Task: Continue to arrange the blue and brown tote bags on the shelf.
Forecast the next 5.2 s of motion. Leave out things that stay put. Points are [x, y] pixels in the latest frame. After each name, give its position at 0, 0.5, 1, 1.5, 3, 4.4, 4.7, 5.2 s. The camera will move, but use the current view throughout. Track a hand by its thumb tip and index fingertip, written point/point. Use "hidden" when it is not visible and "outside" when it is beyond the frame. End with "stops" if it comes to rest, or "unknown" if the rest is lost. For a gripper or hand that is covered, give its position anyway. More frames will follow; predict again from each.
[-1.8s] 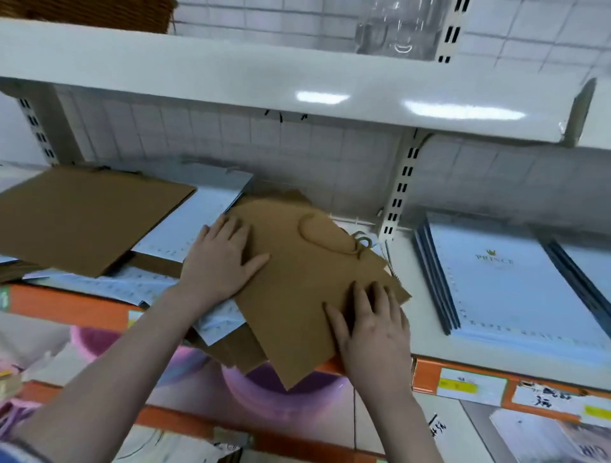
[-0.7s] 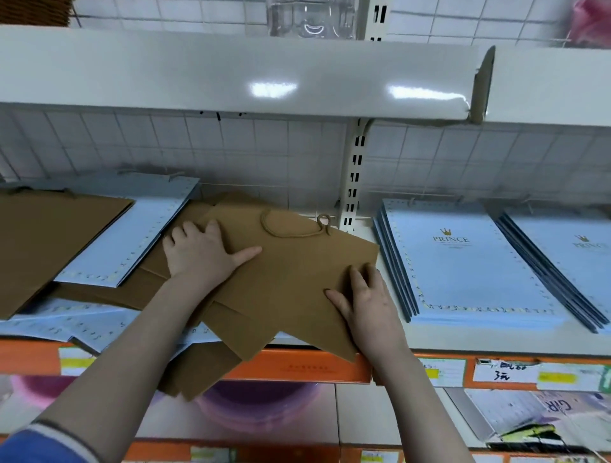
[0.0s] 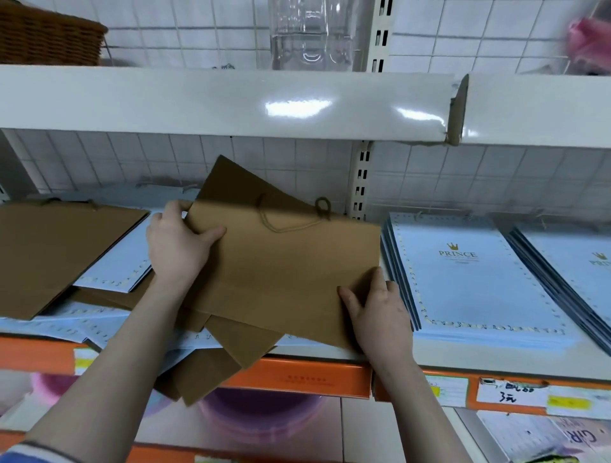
brown paper bag with looped rope handle: [282, 270] [281, 260] [311, 280] [377, 374] outside outside outside outside
left hand: [221, 225]/[187, 208] [224, 235]/[182, 230] [259, 267]/[216, 265] [308, 391]/[248, 351] outside outside outside outside
right hand: [343, 282]/[376, 263] [360, 267]/[389, 253] [418, 294]/[430, 291] outside/[551, 441] outside outside outside outside

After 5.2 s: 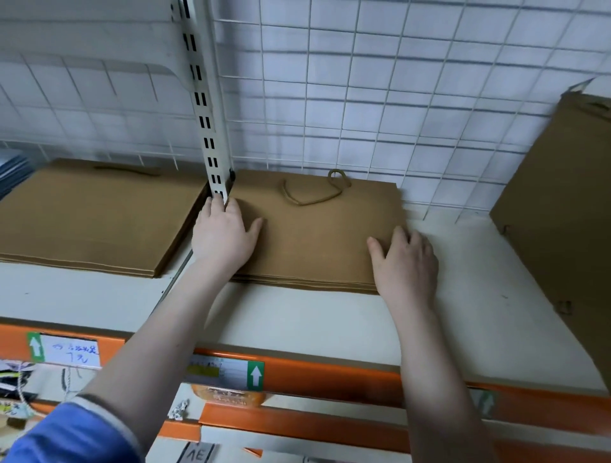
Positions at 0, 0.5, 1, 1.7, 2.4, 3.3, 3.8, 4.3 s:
left hand: [259, 216]/[228, 197] [181, 262]/[140, 231] outside outside outside outside outside outside
right hand: [374, 235]/[399, 231] [290, 283]/[316, 259] outside/[20, 293] outside outside outside outside outside

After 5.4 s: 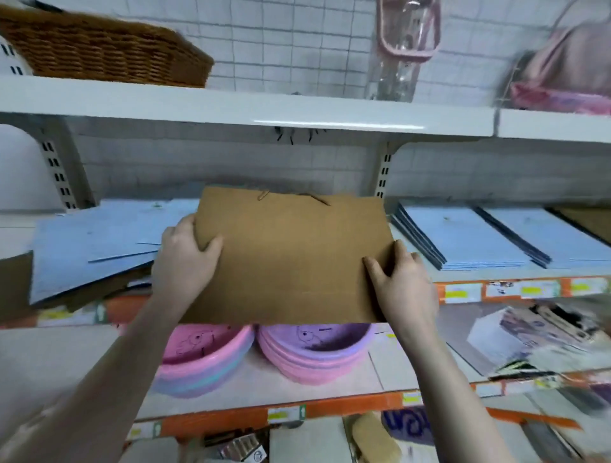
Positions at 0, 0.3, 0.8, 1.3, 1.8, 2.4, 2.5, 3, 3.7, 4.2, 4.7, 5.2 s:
brown paper bag with tucked handles: [291, 256] [433, 273] [544, 261] outside outside outside outside [610, 232] [599, 226] stops
left hand: [219, 235]/[197, 217] [376, 249]/[348, 228] [510, 235]/[479, 221] [594, 214]/[564, 207] outside/[608, 215] outside/[593, 225] [610, 226]/[586, 222] [608, 220]/[582, 214] outside/[596, 250] outside/[594, 317] [473, 290]/[436, 283] [301, 252]/[257, 246]
right hand: [371, 252]/[394, 246] [533, 282]/[548, 281] outside outside outside outside outside outside outside outside/[598, 276] [481, 270]/[472, 247] [356, 249]/[354, 229]

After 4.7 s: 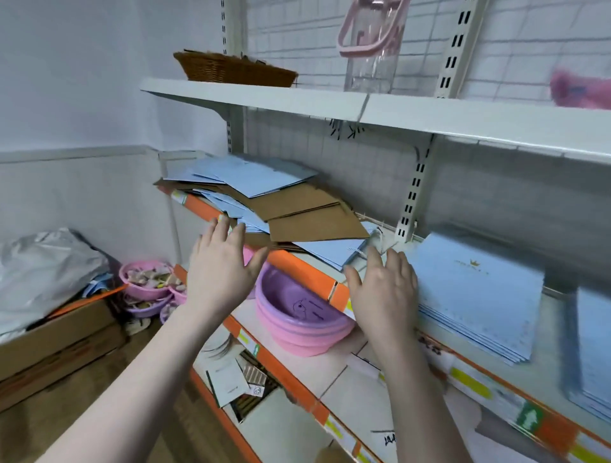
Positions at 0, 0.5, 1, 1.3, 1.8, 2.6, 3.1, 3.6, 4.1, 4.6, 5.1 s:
large blue PRINCE paper bag: [267, 177] [267, 177] [267, 177] [265, 183] [274, 191] [263, 188] [338, 235] [437, 285] [464, 286] [459, 291] [467, 277]
left hand: [265, 246]/[240, 222] [225, 186]/[209, 174] [209, 165]/[205, 154] [229, 164]/[230, 156] [256, 170]/[253, 160] [231, 158]/[239, 149] [301, 201]/[305, 196] [399, 244]/[385, 235] [429, 251]/[424, 249] [431, 260]/[420, 258] [387, 248]/[371, 241]
right hand: [348, 272]/[374, 258] [287, 215]/[308, 205] [248, 180]/[268, 185] [249, 185]/[266, 195] [253, 185]/[273, 184] [253, 179]/[276, 175] [346, 234]/[366, 237] [475, 303]/[495, 316] [507, 299]/[528, 309] [505, 295]/[526, 300] [454, 302]/[482, 300]

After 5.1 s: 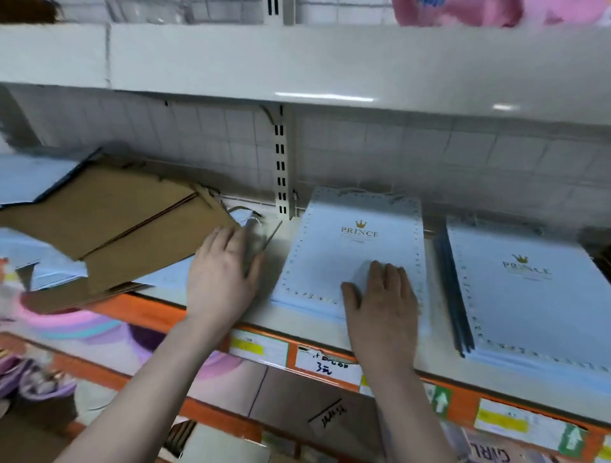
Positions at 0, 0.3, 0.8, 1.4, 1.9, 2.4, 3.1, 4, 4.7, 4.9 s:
blue PRINCE paper bag with twisted handle: [33, 174] [33, 174] [33, 174] [33, 174] [41, 187] [10, 184] [11, 276] [370, 360] [521, 294] [534, 291]
left hand: [261, 254]/[242, 245] [132, 253]/[113, 246] outside outside [16, 171]/outside outside [22, 241]/[25, 224] [366, 306]/[344, 260] [490, 269]/[452, 237] [501, 275]/[468, 257]
right hand: [350, 290]/[376, 277] [242, 291]/[273, 266] [7, 258]/[56, 242] [7, 181]/[51, 171] [20, 183]/[52, 178] outside/[36, 180] [6, 317]/[31, 338] [454, 448]/[501, 454] [587, 331]/[608, 343] [593, 327]/[602, 335]

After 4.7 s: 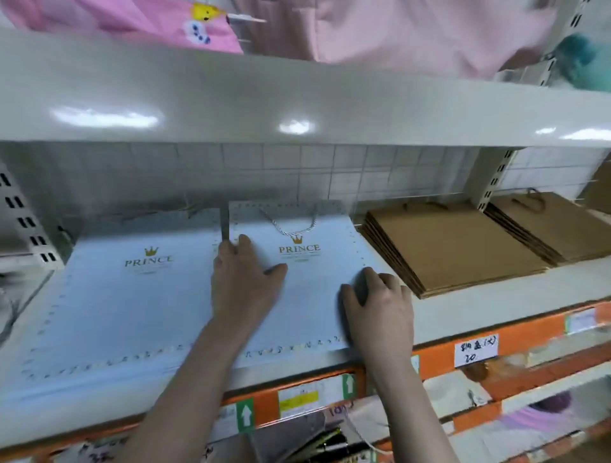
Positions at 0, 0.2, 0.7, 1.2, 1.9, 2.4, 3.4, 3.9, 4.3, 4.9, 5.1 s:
blue PRINCE paper bag with twisted handle: [298, 279] [301, 275] [308, 271] [310, 269] [323, 248] stops
left hand: [279, 262]/[245, 241] [291, 264]/[265, 255] [304, 259]/[277, 255] [306, 252]/[265, 221] outside unknown
right hand: [350, 290]/[363, 293] [356, 283]/[364, 286] [359, 279]/[366, 281] [362, 278]/[370, 272] [88, 452]/[134, 395] outside outside outside outside unknown

